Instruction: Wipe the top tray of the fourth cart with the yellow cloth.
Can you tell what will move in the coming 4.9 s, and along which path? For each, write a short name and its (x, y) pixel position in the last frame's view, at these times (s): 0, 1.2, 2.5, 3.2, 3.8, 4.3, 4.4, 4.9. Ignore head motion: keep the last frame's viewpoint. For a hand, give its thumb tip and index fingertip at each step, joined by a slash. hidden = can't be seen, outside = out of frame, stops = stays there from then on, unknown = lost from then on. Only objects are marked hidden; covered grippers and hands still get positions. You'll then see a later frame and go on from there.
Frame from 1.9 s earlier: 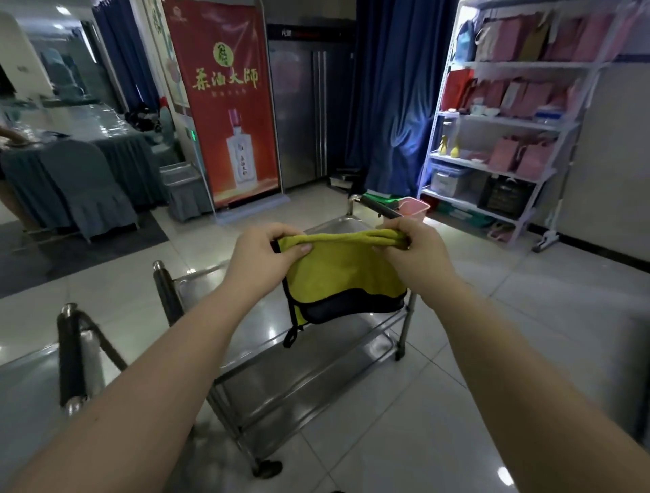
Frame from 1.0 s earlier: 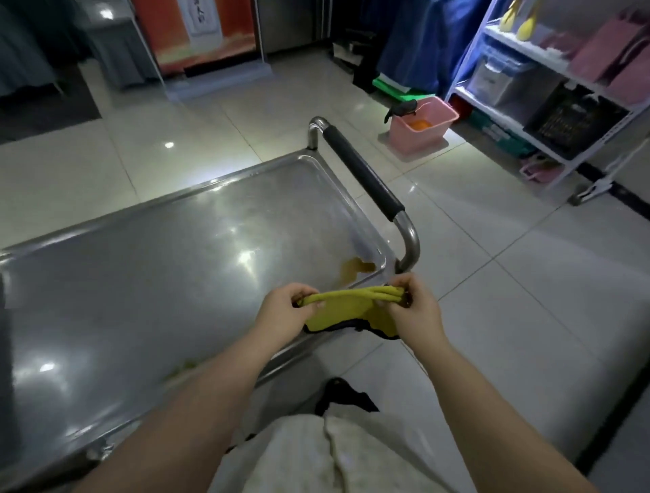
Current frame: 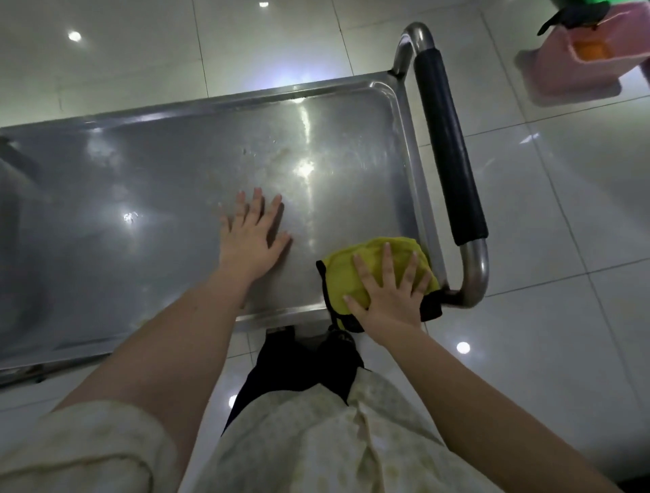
yellow cloth with black trim: (379, 283) (351, 269) (292, 199) (315, 155) (318, 123) (333, 215) (343, 173) (357, 110)
left hand: (286, 231)/(275, 197) (249, 200)/(249, 174) (235, 170)/(231, 143) (235, 171)/(233, 145) (235, 163)/(232, 137) stops
right hand: (346, 295)/(361, 254) (319, 273)/(339, 239) (260, 200)/(278, 168) (280, 152)/(299, 123) (282, 125)/(301, 98) (302, 215)/(319, 185) (312, 172)/(329, 143) (323, 110)/(343, 85)

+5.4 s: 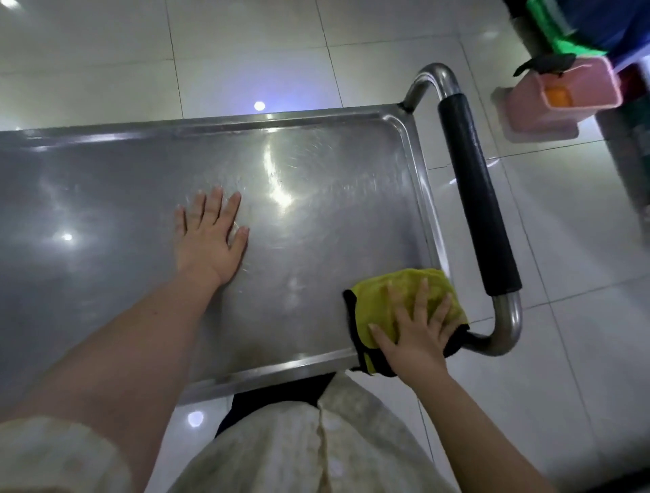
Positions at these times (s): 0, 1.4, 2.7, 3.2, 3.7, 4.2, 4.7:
yellow cloth with black trim: (404, 319) (285, 321) (341, 227) (329, 199) (366, 161) (272, 156) (243, 214)
left hand: (241, 224)/(232, 193) (204, 255)/(204, 224) (205, 252)/(201, 219) (206, 250)/(202, 218) (207, 249)/(201, 217) (209, 249)/(203, 217) (184, 252)/(183, 220)
right hand: (371, 322)/(394, 283) (234, 324)/(247, 282) (300, 230)/(304, 195) (287, 189)/(295, 157) (330, 149)/(337, 127) (226, 157)/(224, 127) (205, 240)/(191, 210)

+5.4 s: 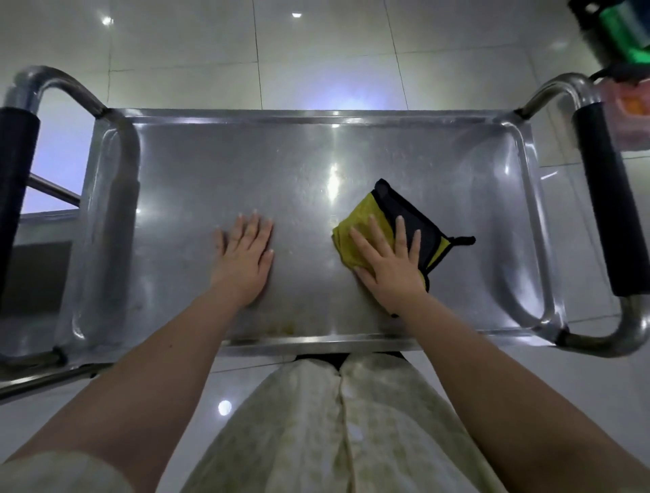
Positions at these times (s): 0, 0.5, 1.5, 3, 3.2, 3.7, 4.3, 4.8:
yellow cloth with black trim: (390, 241) (383, 246) (412, 296) (300, 270) (302, 267) (362, 224) (395, 204) (280, 187)
left hand: (267, 249)/(264, 219) (252, 274)/(247, 244) (256, 259)/(263, 228) (234, 224)/(241, 194) (239, 215)/(249, 188) (238, 214)/(239, 182) (240, 211)/(240, 179) (230, 200)/(226, 171)
right hand: (353, 265)/(357, 227) (391, 228)/(400, 218) (373, 280)/(410, 261) (265, 265)/(289, 233) (266, 266)/(283, 231) (336, 201)/(368, 188) (375, 183)/(397, 167) (246, 181)/(259, 155)

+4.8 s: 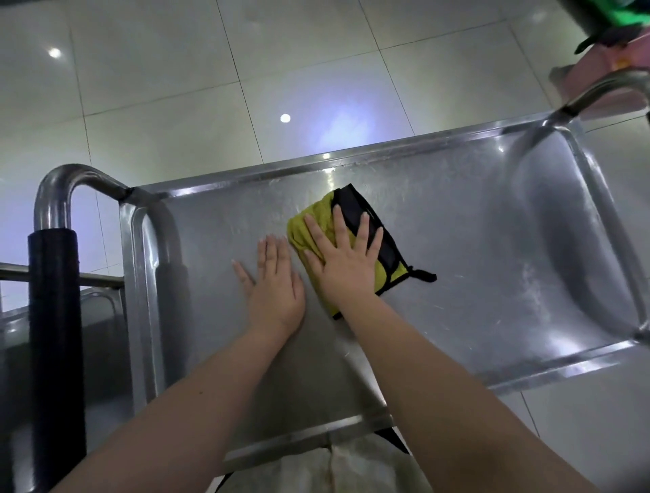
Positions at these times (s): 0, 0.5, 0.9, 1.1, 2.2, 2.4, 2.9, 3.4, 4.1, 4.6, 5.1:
yellow cloth with black trim: (345, 247) (432, 197) (400, 175) (325, 187) (316, 185) (315, 185) (320, 250) (499, 339) (432, 335) (351, 360) (271, 381)
left hand: (293, 270)/(279, 237) (290, 227)/(280, 198) (289, 218)/(280, 189) (287, 215)/(275, 190) (260, 223)/(235, 187) (245, 249)/(228, 220) (254, 272)/(244, 239) (257, 275)/(244, 242) (255, 276)/(245, 243) (255, 276)/(243, 243) (227, 305)/(233, 277)
right hand: (307, 246)/(314, 214) (405, 189)/(412, 162) (365, 161)/(380, 139) (285, 195)/(285, 164) (283, 189)/(281, 161) (282, 190)/(281, 160) (286, 266)/(284, 233) (466, 324)/(488, 299) (403, 343)/(414, 310) (314, 378)/(315, 338) (289, 393)/(297, 359)

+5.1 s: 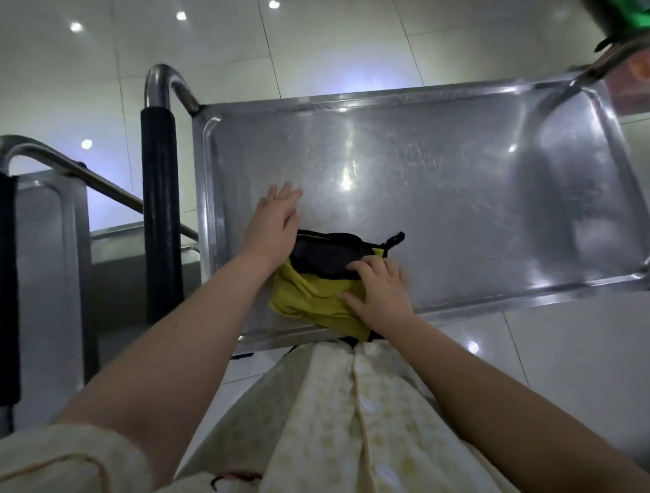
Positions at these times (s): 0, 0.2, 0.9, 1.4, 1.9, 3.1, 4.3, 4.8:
yellow cloth with black trim: (325, 283) (331, 286) (331, 276) (270, 285) (342, 282) (225, 274) (243, 182) (283, 137)
left hand: (294, 209)/(298, 189) (308, 248)/(314, 222) (351, 268)/(328, 231) (313, 284)/(286, 245) (394, 300)/(379, 252) (270, 269)/(233, 235) (283, 179)/(258, 147) (324, 127)/(295, 101)
right hand: (342, 292)/(348, 267) (347, 269)/(356, 269) (371, 236)/(367, 225) (380, 243)/(381, 214) (385, 239)/(385, 212) (321, 216)/(321, 187) (332, 179)/(339, 149) (331, 184)/(340, 158)

